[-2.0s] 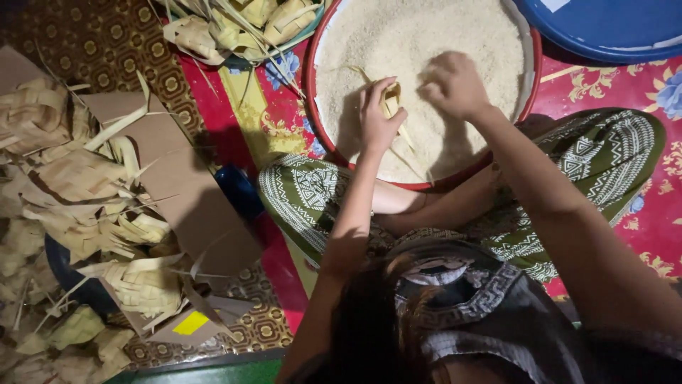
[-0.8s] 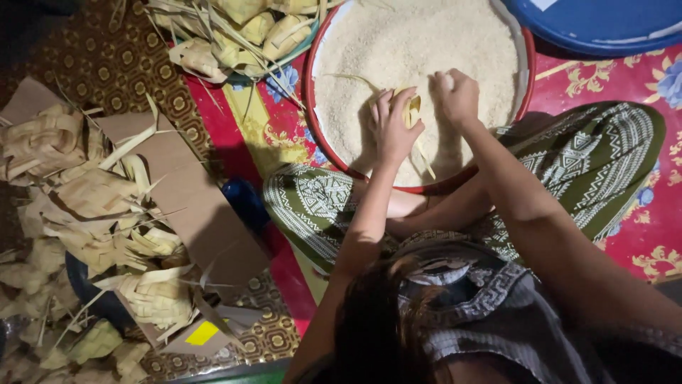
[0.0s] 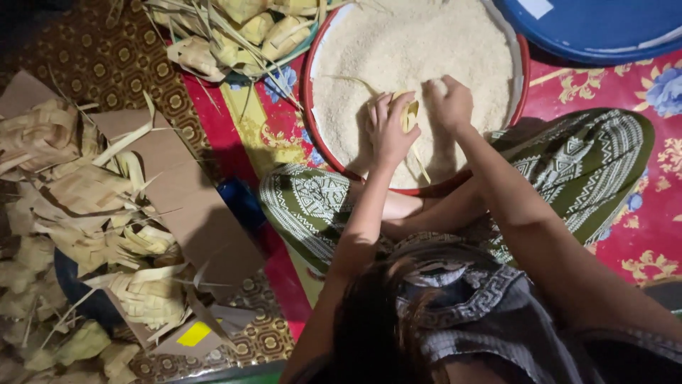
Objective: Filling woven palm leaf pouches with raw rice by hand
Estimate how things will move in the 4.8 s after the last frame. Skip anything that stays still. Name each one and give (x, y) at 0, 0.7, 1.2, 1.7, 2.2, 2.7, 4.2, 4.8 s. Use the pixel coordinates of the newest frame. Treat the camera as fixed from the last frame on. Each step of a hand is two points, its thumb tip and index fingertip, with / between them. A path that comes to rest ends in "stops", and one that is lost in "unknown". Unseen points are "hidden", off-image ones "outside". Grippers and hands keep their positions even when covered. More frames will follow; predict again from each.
right hand: (429, 82)/(433, 85) (434, 80)/(438, 84) (429, 82)/(438, 75) (428, 61)/(427, 65) (438, 69)/(436, 74) (429, 90)/(433, 88) (423, 93)/(429, 92) (439, 88)/(450, 76)

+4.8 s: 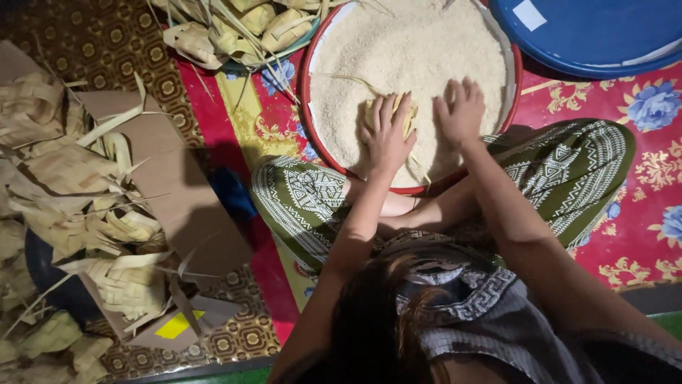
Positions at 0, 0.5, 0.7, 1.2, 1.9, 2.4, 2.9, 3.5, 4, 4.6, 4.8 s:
right hand: (434, 95)/(446, 84) (448, 65)/(442, 73) (431, 81)/(429, 74) (438, 66)/(436, 69) (432, 75)/(432, 77) (429, 116)/(442, 110) (418, 112)/(422, 80) (434, 61)/(443, 46) (439, 88)/(433, 88) (448, 72)/(432, 77) (454, 59)/(441, 65)

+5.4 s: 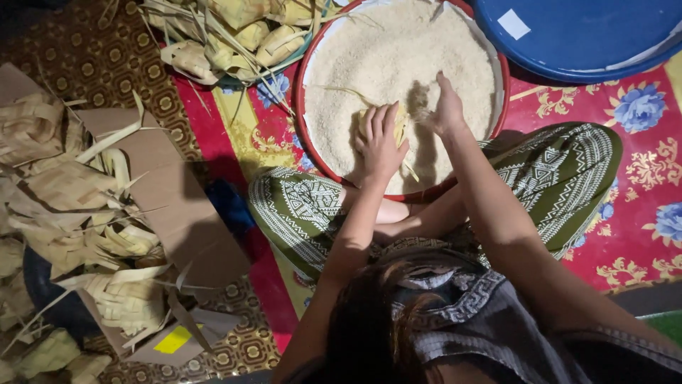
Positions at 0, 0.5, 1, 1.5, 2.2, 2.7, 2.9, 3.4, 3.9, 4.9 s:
left hand: (408, 140)/(397, 104) (407, 140)/(406, 105) (405, 141)/(400, 106) (409, 138)/(401, 124) (409, 137)/(398, 110) stops
right hand: (441, 74)/(436, 84) (418, 107)/(429, 94) (435, 78)/(426, 86) (414, 121)/(428, 102) (409, 119)/(418, 103) (426, 71)/(418, 79) (408, 101)/(407, 86) (427, 77)/(420, 85) (418, 122)/(435, 122) (415, 121)/(416, 97)

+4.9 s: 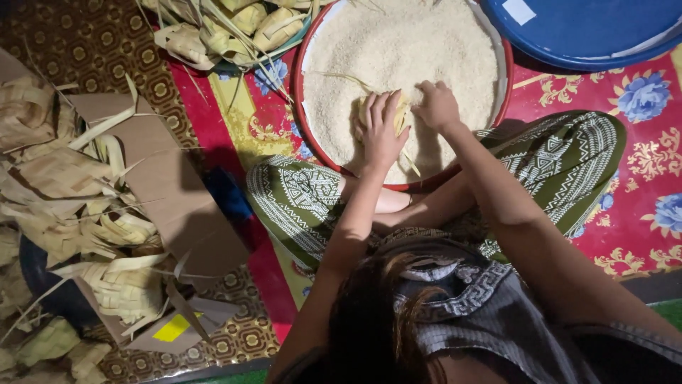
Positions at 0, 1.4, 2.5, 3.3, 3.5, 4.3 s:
woven palm leaf pouch: (387, 114) (387, 113) (386, 114) (365, 107) (375, 108) (389, 109)
left hand: (409, 129)/(400, 93) (407, 126)/(399, 90) (403, 130)/(399, 92) (386, 115)/(357, 82) (394, 117)/(381, 84) (405, 126)/(399, 88)
right hand: (417, 109)/(419, 84) (432, 51)/(423, 61) (425, 48)/(422, 52) (387, 113)/(404, 84) (404, 104)/(410, 90) (419, 85)/(427, 79)

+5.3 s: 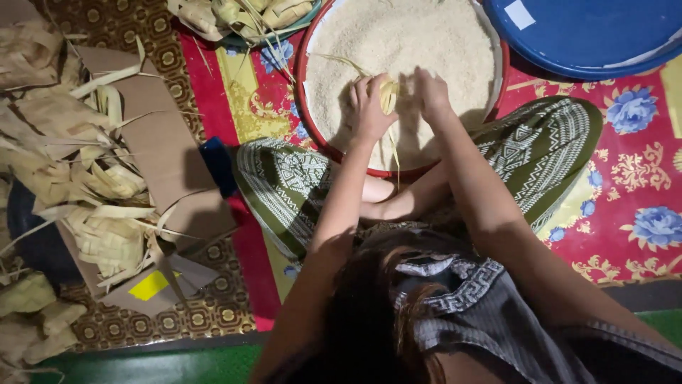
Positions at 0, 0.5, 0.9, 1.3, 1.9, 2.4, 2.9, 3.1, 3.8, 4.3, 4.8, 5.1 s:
right hand: (417, 70)/(421, 71) (406, 90)/(413, 75) (420, 42)/(410, 47) (397, 74)/(402, 71) (426, 66)/(422, 66) (444, 73)/(444, 65) (449, 94)/(461, 90) (437, 81)/(440, 78) (436, 52)/(418, 58) (453, 67)/(444, 71) (415, 62)/(407, 61) (426, 73)/(424, 81)

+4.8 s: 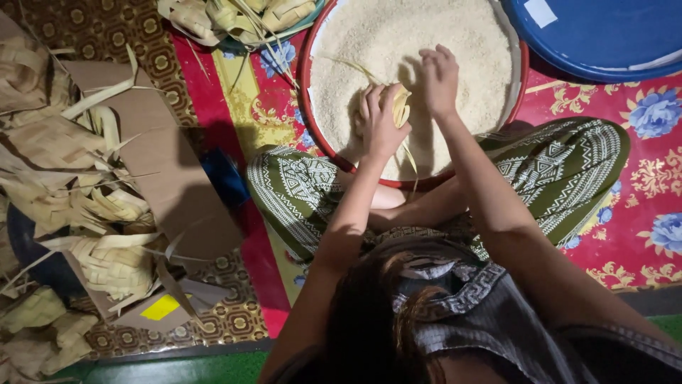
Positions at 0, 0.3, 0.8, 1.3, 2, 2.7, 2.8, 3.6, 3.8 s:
right hand: (427, 62)/(418, 60) (438, 72)/(436, 80) (427, 51)/(412, 55) (454, 58)/(443, 63) (434, 77)/(434, 86) (425, 85)/(429, 86) (439, 76)/(433, 87) (436, 85)/(444, 88) (446, 85)/(457, 104)

